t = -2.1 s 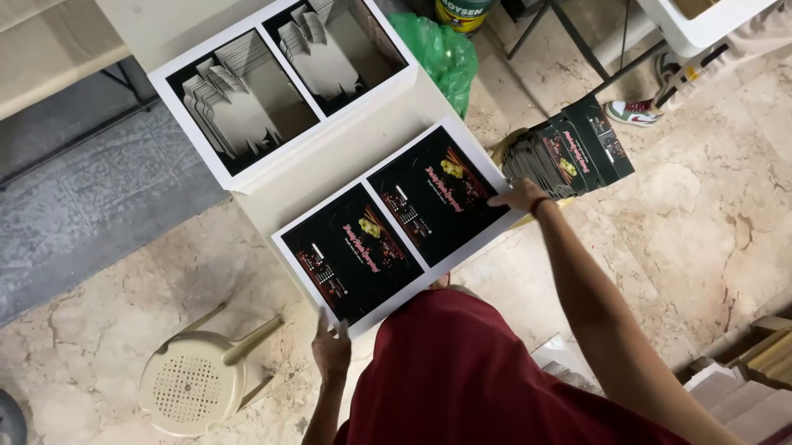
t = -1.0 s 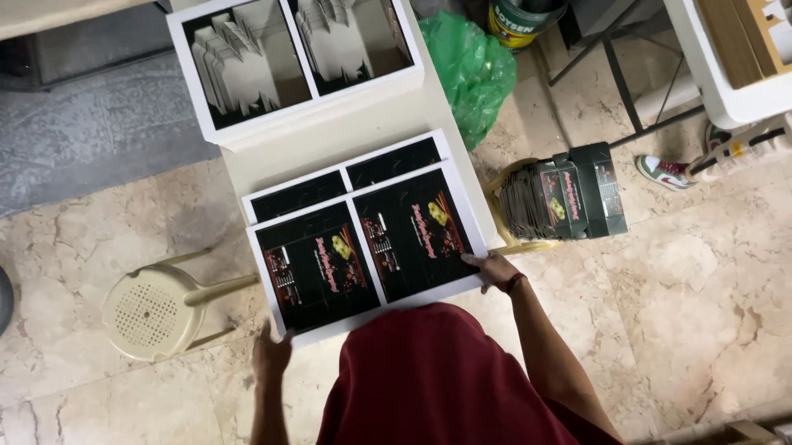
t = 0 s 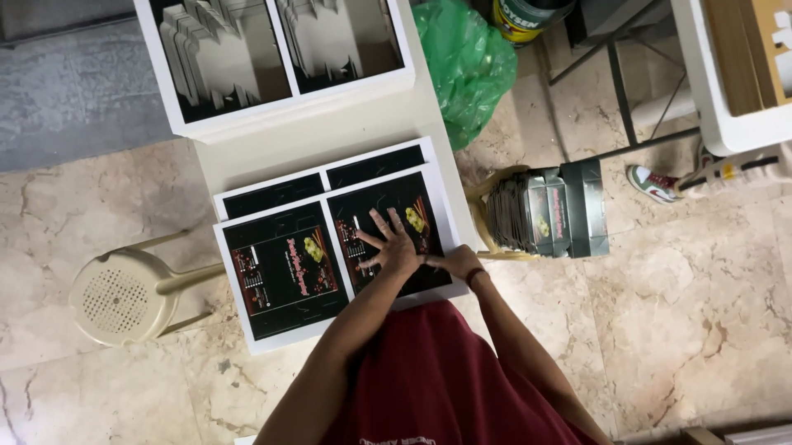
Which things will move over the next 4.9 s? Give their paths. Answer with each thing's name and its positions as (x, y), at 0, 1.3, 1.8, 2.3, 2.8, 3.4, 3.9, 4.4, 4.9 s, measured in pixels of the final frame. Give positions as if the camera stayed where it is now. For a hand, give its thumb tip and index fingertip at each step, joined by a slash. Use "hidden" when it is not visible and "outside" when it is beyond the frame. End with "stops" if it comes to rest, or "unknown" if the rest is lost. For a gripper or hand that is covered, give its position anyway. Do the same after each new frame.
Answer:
left hand: (422, 258)/(390, 212) (419, 252)/(420, 212) (422, 255)/(420, 218) (379, 269)/(409, 240) (364, 269)/(403, 251) (385, 294)/(419, 256) (409, 272)/(424, 238) (417, 279)/(430, 230) (408, 272)/(433, 238)
right hand: (416, 263)/(450, 256) (407, 179)/(409, 186) (397, 183)/(420, 192) (488, 275)/(482, 281) (361, 292)/(362, 284) (399, 295)/(390, 310) (408, 285)/(402, 296) (407, 279)/(406, 286) (410, 280)/(402, 282)

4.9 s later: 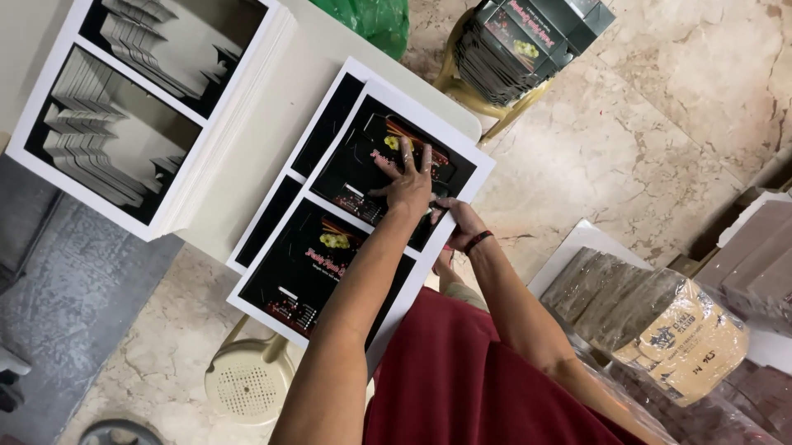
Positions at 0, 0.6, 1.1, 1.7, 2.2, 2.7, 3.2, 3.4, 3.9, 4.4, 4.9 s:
left hand: (429, 196)/(426, 147) (431, 195)/(425, 149) (429, 196)/(424, 151) (434, 194)/(425, 151) (426, 185)/(427, 147) (370, 190)/(376, 166) (288, 243)/(273, 229) (293, 268)/(262, 239) (360, 325)/(359, 270) (385, 295)/(353, 248) (385, 288)/(356, 241)
right hand: (436, 201)/(431, 209) (432, 192)/(441, 206) (430, 198)/(443, 209) (436, 199)/(450, 211) (432, 208)/(433, 199) (457, 194)/(462, 206) (391, 291)/(399, 287) (368, 321)/(374, 309) (359, 339)/(357, 340) (380, 307)/(390, 302) (373, 299)/(381, 286)

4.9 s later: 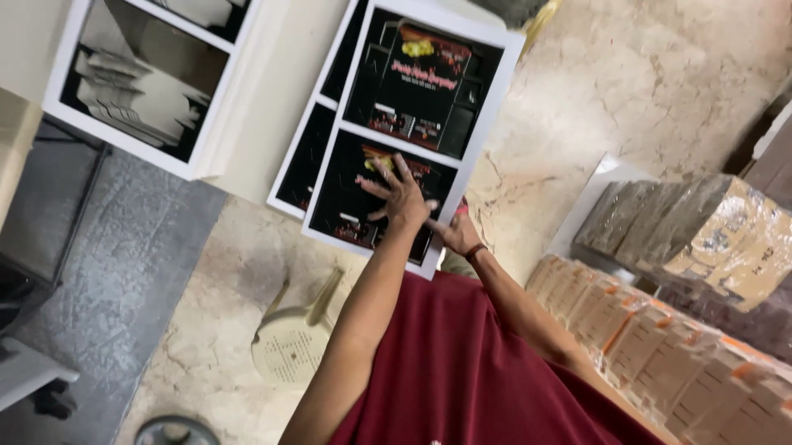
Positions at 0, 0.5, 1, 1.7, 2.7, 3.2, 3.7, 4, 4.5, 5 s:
stack of white-bordered printed die-cut sheets: (400, 143) (401, 146) (402, 146) (402, 148) (400, 147) (400, 128) (405, 148) (436, 165) (444, 136) (392, 149)
left hand: (431, 204)/(397, 158) (431, 208)/(399, 158) (426, 202)/(401, 158) (424, 204)/(403, 159) (412, 207)/(430, 178) (407, 208)/(420, 183) (371, 116)/(339, 90) (401, 122)/(386, 114) (390, 220)/(383, 213) (471, 208)/(471, 204)
right hand: (421, 216)/(426, 205) (430, 227)/(433, 230) (426, 209)/(431, 216) (425, 210)/(441, 206) (422, 203)/(440, 205) (406, 187)/(422, 172) (454, 147)/(460, 164) (483, 170)/(480, 170) (478, 66)/(479, 57) (458, 104)/(466, 81)

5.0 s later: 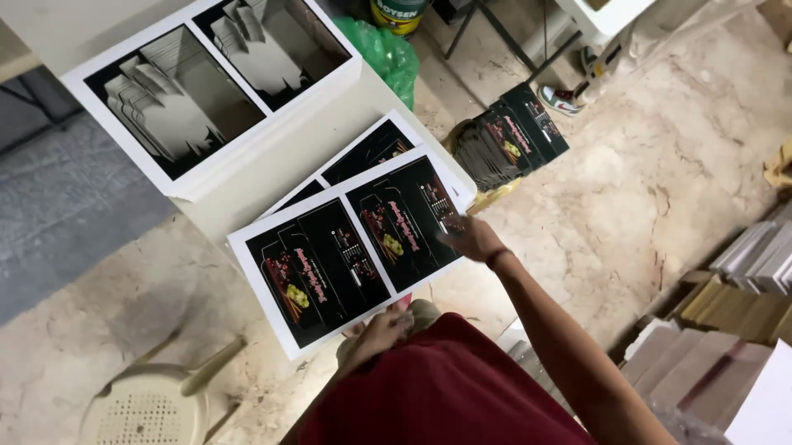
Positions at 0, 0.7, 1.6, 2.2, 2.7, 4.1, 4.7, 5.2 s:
stack of white-bordered printed die-cut sheets: (368, 244) (369, 241) (369, 231) (369, 228) (365, 237) (372, 230) stops
left hand: (414, 320)/(414, 316) (460, 237)/(446, 206) (452, 236)/(431, 201) (451, 225)/(423, 192) (431, 255)/(439, 210) (415, 243)/(436, 217) (415, 239)/(435, 213) (472, 242)/(462, 218)
right hand: (435, 232)/(444, 217) (463, 209)/(465, 215) (465, 238)/(475, 254) (472, 231)/(475, 240) (425, 249)/(429, 275) (422, 242)/(432, 258) (435, 237)/(432, 247) (473, 212)/(476, 222)

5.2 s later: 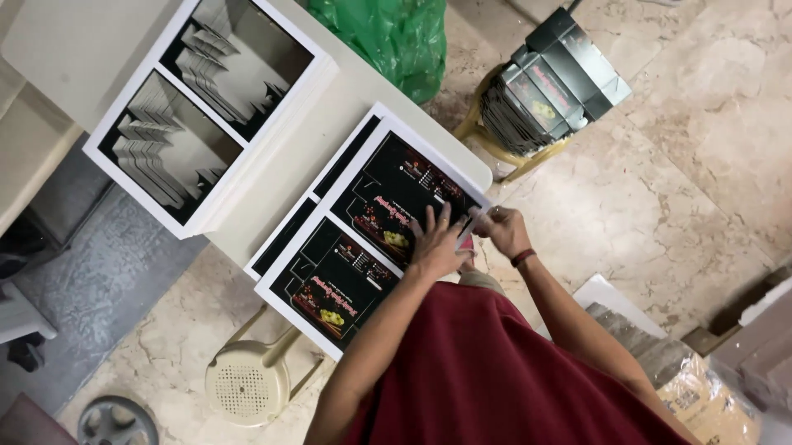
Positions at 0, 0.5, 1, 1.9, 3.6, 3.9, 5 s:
dark green printed box blank: hidden (447, 192) (470, 193) (624, 23) (548, 100) stops
left hand: (470, 252)/(462, 221) (462, 258)/(449, 248) (449, 276)/(432, 267) (451, 310)/(434, 294) (339, 355)/(333, 354) (333, 367)/(313, 361) (360, 315)/(347, 283)
right hand: (474, 213)/(479, 223) (455, 219)/(451, 225) (501, 202)/(500, 201) (714, 36)/(689, 33) (534, 153)/(549, 135) (431, 280)/(431, 268) (412, 276)/(417, 271)

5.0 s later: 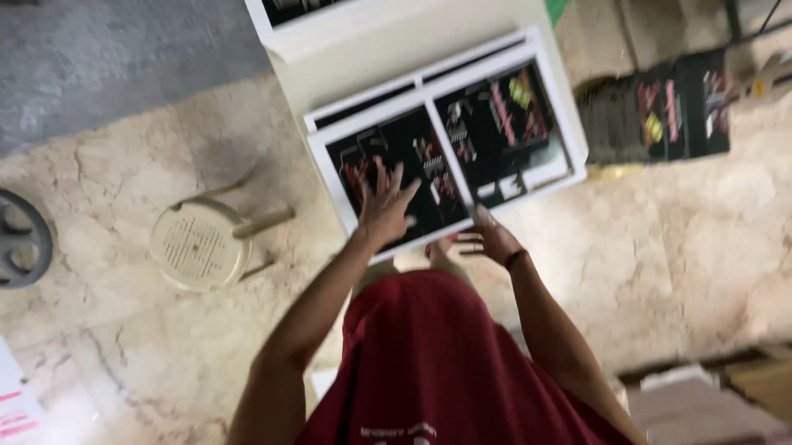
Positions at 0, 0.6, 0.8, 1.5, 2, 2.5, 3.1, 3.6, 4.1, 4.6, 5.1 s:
stack of white-bordered printed die-cut sheets: (449, 157) (452, 155) (453, 155) (452, 149) (454, 154) (453, 149) (454, 154) (439, 151) (453, 155) (462, 161) (421, 4)
left hand: (415, 218)/(417, 180) (410, 234)/(440, 185) (408, 231)/(438, 184) (407, 226)/(440, 187) (395, 219)/(433, 212) (393, 208)/(426, 199) (366, 228)/(328, 203) (374, 215)/(331, 207) (367, 216)/(343, 216) (370, 189)/(335, 190) (301, 82)/(265, 75)
right hand: (476, 208)/(470, 209) (414, 226)/(414, 244) (413, 231)/(414, 245) (405, 224)/(398, 248) (406, 226)/(406, 253) (413, 221)/(407, 246) (535, 205)/(533, 218) (548, 149)/(561, 134) (577, 129)/(589, 121) (586, 127)/(605, 131) outside

